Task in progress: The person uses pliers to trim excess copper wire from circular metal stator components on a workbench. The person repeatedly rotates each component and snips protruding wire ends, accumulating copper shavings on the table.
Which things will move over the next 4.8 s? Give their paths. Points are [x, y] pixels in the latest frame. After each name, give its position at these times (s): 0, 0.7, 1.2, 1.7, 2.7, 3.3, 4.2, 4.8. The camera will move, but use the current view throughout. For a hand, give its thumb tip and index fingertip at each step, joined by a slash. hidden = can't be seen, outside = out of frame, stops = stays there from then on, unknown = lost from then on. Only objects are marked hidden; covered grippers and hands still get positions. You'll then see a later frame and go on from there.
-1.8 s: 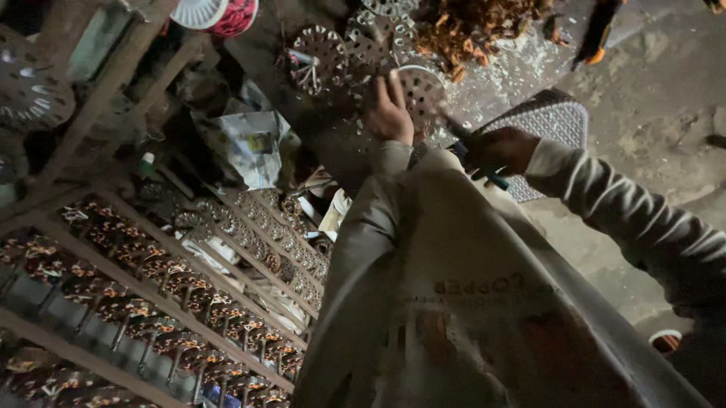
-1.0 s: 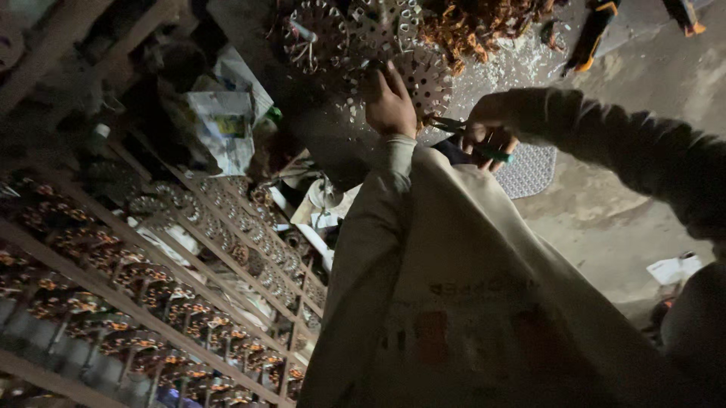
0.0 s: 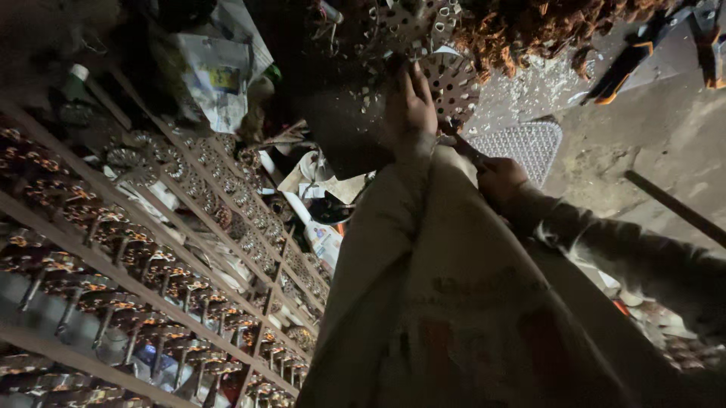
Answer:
green-handled snips: [470, 152] [521, 143] [590, 254] outside [678, 244] [544, 140] [514, 135] [494, 129]
bare perforated metal stator: [445, 88] [442, 58] [412, 42] [429, 41] [452, 62] [431, 58] stops
left hand: [423, 73]/[411, 63] [433, 82]/[416, 68] [463, 88]/[455, 86] [493, 91]/[485, 81] [537, 80]/[556, 43] [572, 80]/[585, 36] [554, 68]/[568, 7] [481, 56]/[471, 24]
right hand: [482, 178]/[479, 178] [521, 166]/[511, 161] [613, 293]/[591, 268] outside [686, 278]/[685, 257] [538, 168]/[530, 152] [523, 161]/[509, 149] [500, 147]/[495, 135]

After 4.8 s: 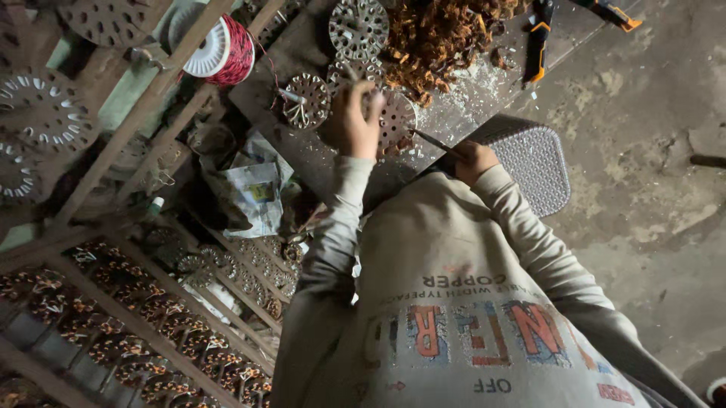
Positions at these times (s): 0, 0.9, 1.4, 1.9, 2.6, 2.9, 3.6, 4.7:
green-handled snips: [447, 148] [459, 148] [446, 142] [441, 154] [413, 143] [412, 146] [438, 173] [429, 160]
bare perforated metal stator: [386, 120] [387, 119] [383, 120] [383, 120] [391, 133] [405, 134] [400, 134] [391, 132]
left hand: [384, 97]/[368, 83] [413, 130]/[410, 130] [406, 117]/[401, 116] [395, 118]/[368, 93] [368, 117]/[353, 115] [383, 121]/[365, 116] [376, 118]/[360, 114] [363, 117]/[361, 119]
right hand: [458, 160]/[452, 154] [477, 158]/[466, 152] [462, 157]/[456, 151] [458, 163]/[446, 161] [426, 103]/[418, 119] [431, 112]/[433, 123] [452, 193]/[453, 190] [442, 168]/[442, 177]

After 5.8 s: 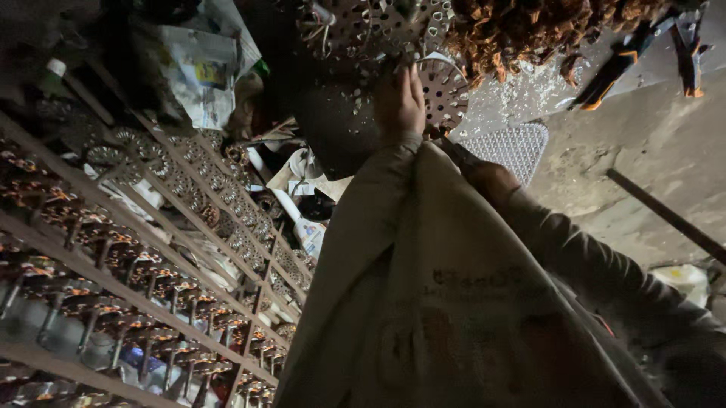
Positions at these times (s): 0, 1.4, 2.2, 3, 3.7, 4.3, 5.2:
green-handled snips: [458, 154] [506, 154] [490, 102] [473, 160] [548, 145] [488, 179] [459, 157]
bare perforated metal stator: [434, 94] [450, 87] [491, 156] [467, 121] [474, 126] [494, 135] [441, 124]
left hand: [414, 72]/[408, 59] [451, 143]/[453, 121] [561, 92]/[558, 33] [454, 139]/[449, 136] [461, 151]/[472, 136] [475, 130]/[489, 72] [436, 91]/[407, 84]
right hand: [473, 177]/[468, 174] [501, 174]/[494, 165] [473, 113]/[482, 109] [480, 184]/[479, 175] [552, 154]/[526, 157] [492, 199]/[487, 191] [499, 151]/[468, 144]

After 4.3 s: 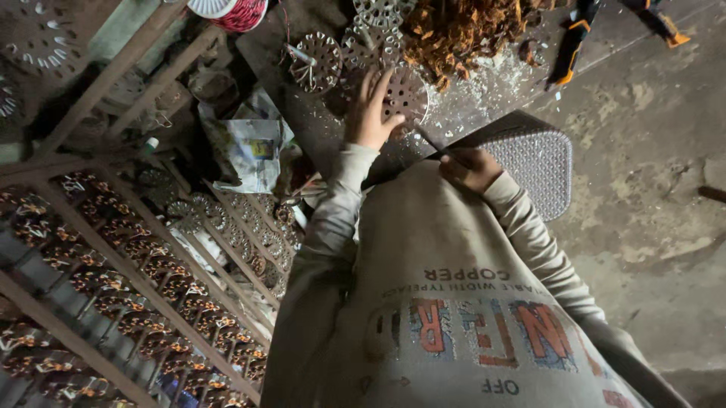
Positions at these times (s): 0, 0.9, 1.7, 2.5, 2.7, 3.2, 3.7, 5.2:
green-handled snips: [438, 148] [419, 144] [417, 160] [421, 169] [414, 169] [421, 165] [426, 148] [441, 154]
bare perforated metal stator: [396, 96] [387, 117] [385, 116] [388, 118] [388, 117] [389, 120] [391, 124] [385, 114]
left hand: [405, 110]/[386, 62] [381, 100]/[365, 105] [380, 102]/[366, 103] [376, 97]/[367, 99] [377, 99]/[365, 100] [380, 103]/[367, 103] [380, 104]/[364, 102] [391, 135]/[385, 131]
right hand: [445, 163]/[446, 162] [446, 128]/[423, 133] [427, 165]/[421, 182] [432, 173]/[423, 187] [423, 176]/[413, 186] [427, 172]/[430, 185] [438, 152]/[430, 165] [453, 173]/[444, 167]

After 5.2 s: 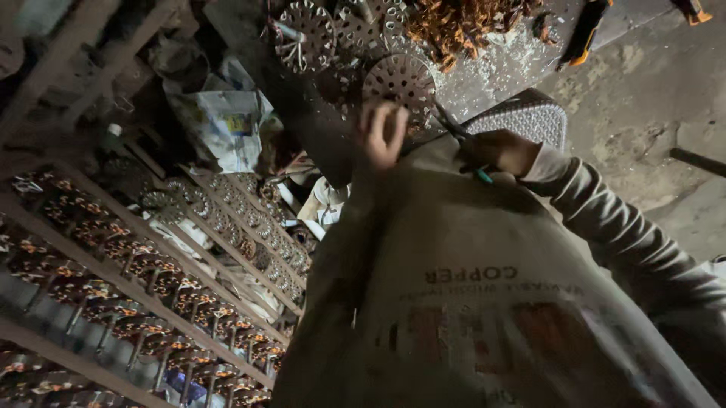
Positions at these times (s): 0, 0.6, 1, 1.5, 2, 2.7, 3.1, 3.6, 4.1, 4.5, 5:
green-handled snips: [459, 136] [453, 143] [448, 134] [437, 155] [437, 133] [439, 141] [446, 131] [496, 78] [498, 113] [506, 78] [462, 19]
bare perforated metal stator: [398, 87] [416, 82] [422, 78] [421, 79] [429, 81] [418, 79] [430, 77] [447, 79] [412, 70] [405, 81] [407, 91]
left hand: [403, 111]/[396, 106] [422, 122]/[421, 115] [425, 129]/[425, 124] [426, 128]/[421, 126] [432, 132]/[422, 132] [429, 125]/[424, 120] [430, 126]/[424, 121] [465, 69]/[462, 39] [412, 74]/[408, 68] [377, 79]/[372, 72] [362, 108]/[370, 97]
right hand: [473, 159]/[460, 150] [475, 162]/[461, 161] [465, 158]/[457, 138] [439, 177]/[431, 177] [431, 157]/[429, 153] [443, 171]/[427, 151] [448, 160]/[450, 148] [486, 102]/[473, 90] [496, 130]/[485, 125] [482, 107]/[485, 104] [432, 77]/[449, 61]

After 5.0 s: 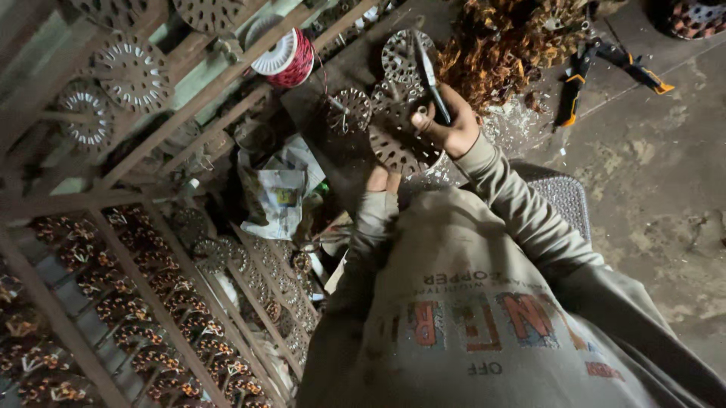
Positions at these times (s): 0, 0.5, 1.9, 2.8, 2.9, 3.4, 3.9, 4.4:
green-handled snips: [431, 82] [419, 116] [485, 177] [533, 145] [536, 142] outside outside outside
bare perforated metal stator: [405, 138] [403, 164] [394, 112] stops
copper-wound stator with white centre: hidden hidden outside outside outside outside outside [584, 21]
left hand: [380, 164]/[388, 159] [390, 167]/[388, 163] outside outside outside outside [572, 7]/outside [492, 9]/[498, 8]
right hand: [414, 119]/[427, 110] [415, 148]/[426, 142] [483, 188]/[487, 193] [519, 157]/[515, 172] [522, 152]/[521, 171] [685, 1]/[640, 24] outside [639, 4]/outside

